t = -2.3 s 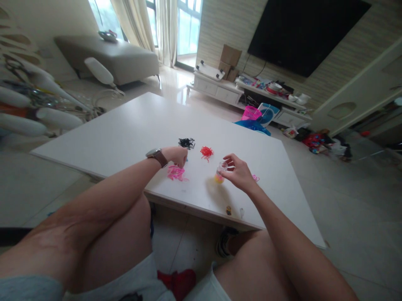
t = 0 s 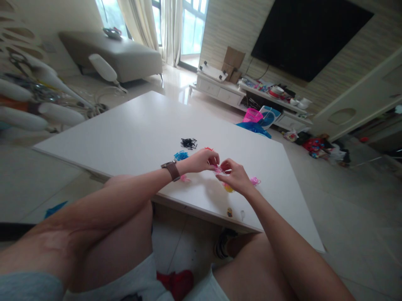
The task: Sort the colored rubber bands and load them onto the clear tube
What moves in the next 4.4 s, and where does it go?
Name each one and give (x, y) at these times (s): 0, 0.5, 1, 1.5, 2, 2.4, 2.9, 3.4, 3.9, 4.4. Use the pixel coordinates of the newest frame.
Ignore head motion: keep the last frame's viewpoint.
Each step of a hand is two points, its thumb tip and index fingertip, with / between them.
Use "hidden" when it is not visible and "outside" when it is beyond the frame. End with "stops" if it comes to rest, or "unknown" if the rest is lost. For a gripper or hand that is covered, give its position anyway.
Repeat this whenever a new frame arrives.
clear tube: (225, 181) (224, 180) (216, 172) (218, 169) (222, 169) (223, 170) (222, 172) (222, 172) (222, 172) (222, 175)
pink rubber bands: (184, 179) (184, 179) (184, 179) (184, 179) (184, 179) (184, 179) (184, 179) (183, 178) (181, 176) (205, 156)
left hand: (217, 170)/(217, 168) (212, 167)/(221, 165) (212, 150)/(216, 148) (173, 160)/(172, 160) (175, 172)/(175, 168) (177, 167)/(180, 165) (178, 174)/(181, 168) (179, 180)/(178, 174) (179, 175)/(180, 175) (203, 158)/(201, 158)
right hand: (218, 175)/(220, 169) (218, 174)/(223, 168) (222, 167)/(229, 158) (223, 167)/(231, 157) (225, 166)/(234, 157) (226, 167)/(234, 157) (225, 168)/(232, 158) (225, 168)/(232, 158) (225, 168)/(232, 158) (221, 170)/(228, 160)

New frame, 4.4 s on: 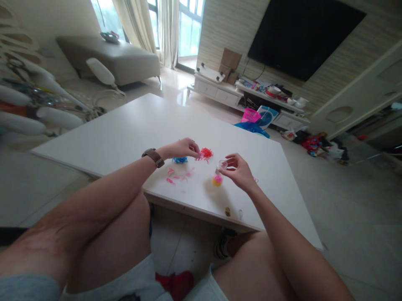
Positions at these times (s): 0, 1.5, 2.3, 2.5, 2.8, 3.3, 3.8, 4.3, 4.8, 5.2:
pink rubber bands: (199, 156) (215, 168) hidden hidden hidden hidden hidden hidden hidden hidden
left hand: (201, 158)/(198, 158) (215, 167)/(217, 167) (190, 171)/(190, 170) (191, 172)/(192, 170) (189, 171)/(191, 172) (187, 175)/(191, 174) (209, 166)/(209, 167) (220, 166)/(220, 165) (209, 161)/(208, 162) (181, 179)/(180, 177)

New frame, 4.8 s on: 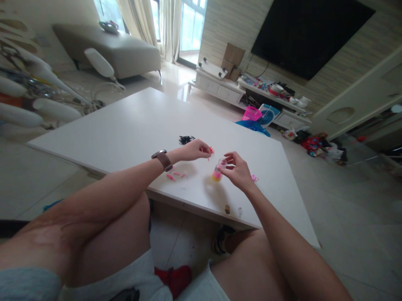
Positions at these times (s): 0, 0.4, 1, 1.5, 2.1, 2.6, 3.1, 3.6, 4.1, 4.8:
left hand: (209, 158)/(209, 159) (181, 176)/(180, 174) (187, 176)/(185, 175) (186, 180)/(188, 180) (220, 158)/(218, 159) (218, 159)/(219, 159) (169, 168)/(171, 165) (169, 172)/(170, 172) (212, 161)/(210, 163) (214, 161)/(214, 162)

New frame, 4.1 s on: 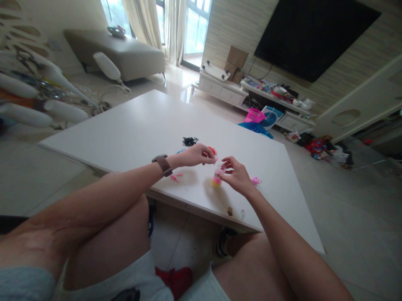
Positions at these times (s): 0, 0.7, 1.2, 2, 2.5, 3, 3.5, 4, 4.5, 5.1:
left hand: (215, 163)/(213, 164) (217, 162)/(217, 164) (178, 177)/(179, 174) (171, 178)/(173, 178) (190, 171)/(187, 170) (223, 166)/(221, 166) (220, 165)/(221, 164) (174, 178)/(178, 175) (172, 183)/(173, 180) (202, 155)/(203, 153)
right hand: (218, 173)/(221, 163) (218, 172)/(221, 162) (219, 172)/(222, 163) (219, 172)/(223, 163) (219, 173)/(223, 163) (217, 173)/(221, 163) (217, 172)/(221, 162) (222, 166)/(229, 162) (223, 167)/(230, 163) (221, 170)/(226, 163)

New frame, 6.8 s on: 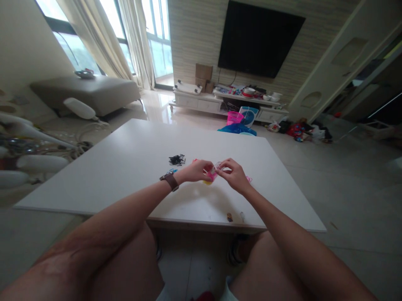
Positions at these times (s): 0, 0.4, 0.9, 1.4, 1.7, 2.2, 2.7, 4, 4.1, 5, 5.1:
clear tube: (212, 176) (210, 176) (209, 175) (210, 175) (210, 174) (214, 177) (215, 178) (220, 182) (220, 182) (217, 186) (216, 186)
red rubber bands: (199, 165) (199, 165) (199, 165) (199, 165) (199, 165) (199, 165) (201, 165) (208, 172) stops
left hand: (211, 179)/(214, 174) (207, 181)/(211, 178) (209, 181)/(213, 176) (207, 182)/(212, 177) (211, 181)/(212, 174) (193, 165)/(195, 162) (201, 165)/(201, 165) (209, 173)/(211, 175) (209, 174)/(211, 175) (207, 172)/(210, 171) (207, 172)/(210, 171)
right hand: (216, 171)/(219, 171) (212, 186)/(209, 182) (212, 183)/(210, 179) (214, 185)/(211, 180) (214, 174)/(218, 171) (214, 176)/(215, 168) (215, 177)/(214, 167) (213, 178)/(211, 172) (212, 178)/(210, 173) stops

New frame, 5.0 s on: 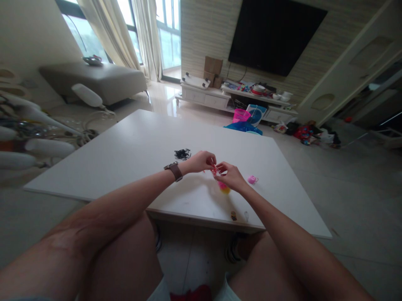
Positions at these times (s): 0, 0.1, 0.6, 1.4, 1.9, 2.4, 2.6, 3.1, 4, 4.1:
clear tube: (222, 183) (221, 183) (220, 182) (216, 177) (218, 177) (215, 180) (217, 177) (220, 175) (223, 178) (223, 178)
left hand: (213, 168)/(216, 167) (213, 169)/(216, 168) (213, 168)/(217, 169) (215, 162)/(217, 165) (221, 173)/(217, 178) (222, 173)/(213, 180) (217, 155)/(215, 164) (202, 171)/(204, 163) (207, 165)/(208, 167) (211, 165)/(211, 167)
right hand: (216, 176)/(215, 170) (215, 176)/(215, 170) (214, 176)/(214, 170) (215, 173)/(219, 164) (216, 173)/(218, 162) (212, 176)/(216, 162) (215, 173)/(219, 160) (218, 172)/(221, 160) (220, 174)/(221, 162) (220, 175)/(220, 163)

